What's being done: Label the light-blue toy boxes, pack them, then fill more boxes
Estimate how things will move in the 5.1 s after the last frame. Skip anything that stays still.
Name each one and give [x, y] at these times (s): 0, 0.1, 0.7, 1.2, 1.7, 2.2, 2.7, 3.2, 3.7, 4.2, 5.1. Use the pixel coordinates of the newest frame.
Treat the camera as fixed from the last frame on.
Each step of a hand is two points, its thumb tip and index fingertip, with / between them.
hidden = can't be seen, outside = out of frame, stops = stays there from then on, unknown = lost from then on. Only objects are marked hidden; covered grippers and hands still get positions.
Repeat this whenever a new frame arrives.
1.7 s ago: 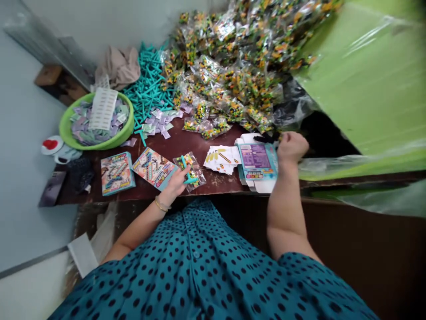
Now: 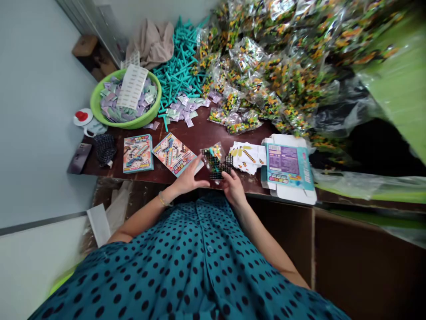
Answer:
light-blue toy box: [176, 155] [177, 156] [181, 141] [183, 140] [187, 132] [191, 148] [190, 154] [186, 156] [164, 145] [133, 146] [131, 148]
light-blue toy box: [289, 166] [289, 166] [289, 166] [289, 166] [289, 166] [289, 166] [289, 166] [289, 166] [289, 166] [288, 162] [234, 161]
clear bag of toy pieces: [214, 158] [221, 161] [203, 151] hidden hidden hidden hidden hidden hidden hidden hidden
teal plastic tool: [216, 164] [223, 165] [200, 154] hidden hidden hidden hidden hidden hidden hidden hidden
black grid plate: [222, 166] [231, 167] [210, 148] [200, 143] hidden hidden hidden hidden hidden hidden hidden
left hand: [208, 179]/[206, 160] [196, 180]/[197, 163] [188, 150]/[192, 143] [194, 145]/[198, 138] [172, 127]/[177, 128] [178, 138]/[177, 134] [182, 145]/[188, 138] [183, 158]/[187, 144] [162, 167]/[153, 154] [157, 156]/[142, 144] [199, 154]/[202, 150]
right hand: [222, 172]/[224, 169] [228, 174]/[230, 171] [210, 158]/[209, 153] [199, 140]/[200, 133] [186, 144]/[181, 141] [204, 127]/[195, 127] [193, 146]/[184, 141] [196, 154]/[187, 148] [229, 155]/[236, 134] [269, 170]/[287, 158] [202, 164]/[198, 157]

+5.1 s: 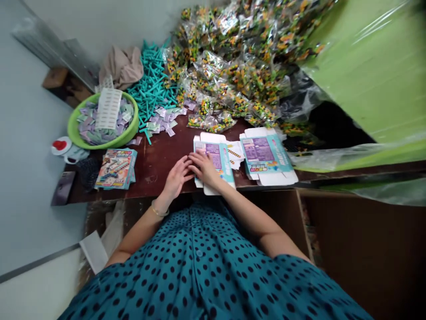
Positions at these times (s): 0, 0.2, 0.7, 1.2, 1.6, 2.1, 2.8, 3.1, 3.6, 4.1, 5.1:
light-blue toy box: [216, 163] [203, 166] [183, 167] [175, 187] [172, 190] [173, 193] [155, 181] [165, 165] [160, 162] [150, 170] [164, 166]
left hand: [182, 162]/[185, 158] [169, 163]/[178, 164] [177, 165]/[178, 163] [162, 174]/[163, 169] [156, 177]/[157, 165] [152, 176]/[159, 169] [123, 172]/[128, 169] [166, 175]/[161, 163] [170, 164]/[172, 159] [132, 169]/[135, 168] [164, 172]/[168, 165]
right hand: [187, 171]/[183, 165] [178, 175]/[170, 170] [188, 169]/[195, 155] [184, 166]/[181, 169] [172, 164]/[170, 160] [171, 173]/[165, 172] [166, 181]/[163, 161] [188, 172]/[187, 159] [231, 156]/[228, 157] [165, 138]/[162, 134] [198, 142]/[188, 134]

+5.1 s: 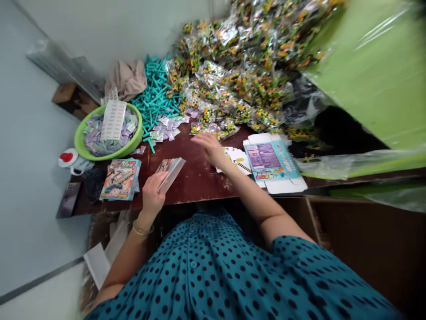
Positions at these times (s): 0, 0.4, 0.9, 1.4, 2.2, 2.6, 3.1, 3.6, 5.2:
clear bag of toy pieces: [223, 131] [198, 136] [183, 123] [194, 147] [145, 183] [159, 167] [205, 166] [201, 182] hidden
black grid plate: hidden hidden hidden [199, 145] [149, 174] [163, 162] [213, 159] [205, 170] hidden
teal plastic tool: hidden hidden hidden hidden [155, 136] [158, 167] [202, 167] [192, 183] hidden
left hand: [168, 181]/[172, 173] [192, 175]/[189, 161] [184, 119]/[180, 119] [186, 145]/[191, 145] [147, 178]/[148, 176] [160, 164]/[161, 164] [192, 194]/[187, 178] [158, 182]/[161, 170] [142, 168]/[155, 158]
right hand: [201, 148]/[192, 141] [206, 143]/[202, 136] [295, 135]/[291, 133] [212, 155]/[209, 145] [159, 140]/[161, 138] [166, 173]/[161, 167] [210, 170]/[210, 163] [204, 183]/[200, 170] [180, 149]/[171, 150]

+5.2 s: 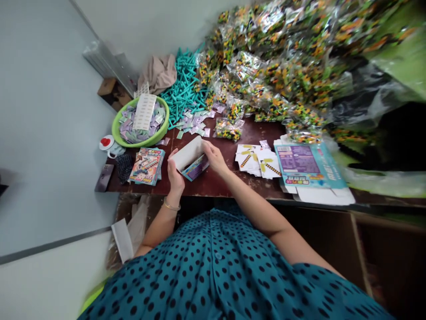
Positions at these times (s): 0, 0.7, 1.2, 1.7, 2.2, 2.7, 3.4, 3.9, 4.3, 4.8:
light-blue toy box: [191, 160] [191, 168] [193, 165] [193, 165] [141, 160] [145, 164] stops
light-blue toy box: [308, 167] [308, 167] [308, 167] [308, 167] [308, 167] [311, 165] [216, 167] [196, 185] [198, 198] [200, 203]
left hand: [168, 158]/[179, 149] [187, 155]/[192, 148] [187, 170]/[187, 162] [191, 172]/[184, 161] [147, 176]/[139, 164] [208, 178]/[208, 167] [207, 167]/[202, 160] [189, 174]/[178, 160] [184, 176]/[183, 171] [188, 182]/[192, 171]
right hand: [206, 143]/[195, 144] [192, 162]/[182, 156] [197, 168]/[188, 159] [200, 164]/[191, 160] [240, 160]/[235, 151] [289, 182]/[295, 168] [216, 180]/[223, 161] [208, 176]/[210, 161] [208, 172]/[203, 178] [199, 180]/[195, 178]

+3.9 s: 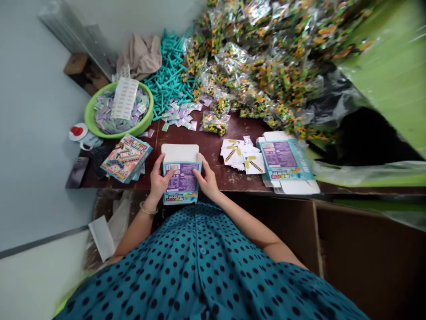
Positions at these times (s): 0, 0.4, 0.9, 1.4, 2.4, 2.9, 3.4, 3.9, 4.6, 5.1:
light-blue toy box: [181, 179] [180, 192] [183, 197] [180, 198] [174, 156] [163, 153] [154, 152] [178, 155] [180, 157] [172, 155]
white printed card: hidden hidden hidden hidden hidden [233, 150] [233, 150] [235, 151] [238, 148] [199, 144]
small purple label: [247, 140] [247, 140] [247, 140] [247, 140] [247, 140] [247, 137] [188, 126] hidden hidden hidden
left hand: [174, 168]/[162, 153] [168, 170]/[168, 165] [173, 176]/[177, 164] [169, 182]/[171, 180] [193, 169]/[195, 161] [149, 154]/[149, 151] [145, 155]/[147, 149] [171, 159]/[174, 151] [173, 160]/[176, 152] [164, 155]/[169, 148]
right hand: [193, 170]/[196, 154] [194, 166]/[188, 172] [184, 174]/[180, 172] [192, 180]/[188, 174] [320, 136]/[318, 132] [246, 135]/[246, 134] [188, 131]/[182, 129] [231, 160]/[228, 152] [247, 145]/[244, 145] [208, 138]/[207, 139]

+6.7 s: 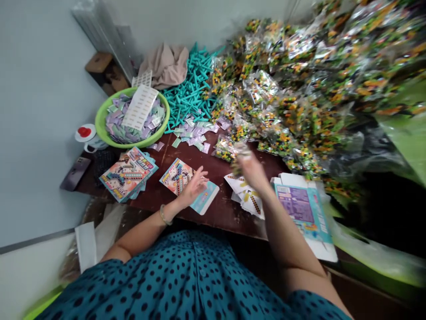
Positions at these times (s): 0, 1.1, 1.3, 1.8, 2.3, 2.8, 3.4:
clear bag of toy pieces: [241, 157] [197, 177] [215, 186] [216, 196] [202, 188] [209, 193] [207, 187]
teal plastic tool: hidden [202, 176] [213, 186] [215, 194] [206, 182] [212, 195] [209, 194]
black grid plate: hidden hidden hidden [380, 203] [218, 190] [217, 195] [236, 199]
left hand: [207, 184]/[205, 171] [197, 182]/[200, 177] [215, 190]/[213, 188] [220, 197]/[219, 188] [207, 191]/[207, 193] [216, 195]/[214, 189] [212, 195]/[206, 176]
right hand: [240, 159]/[238, 162] [200, 193]/[194, 188] [221, 196]/[214, 193] [355, 198]/[370, 189] [211, 217]/[200, 210] [218, 203]/[218, 190] [239, 193]/[239, 192]

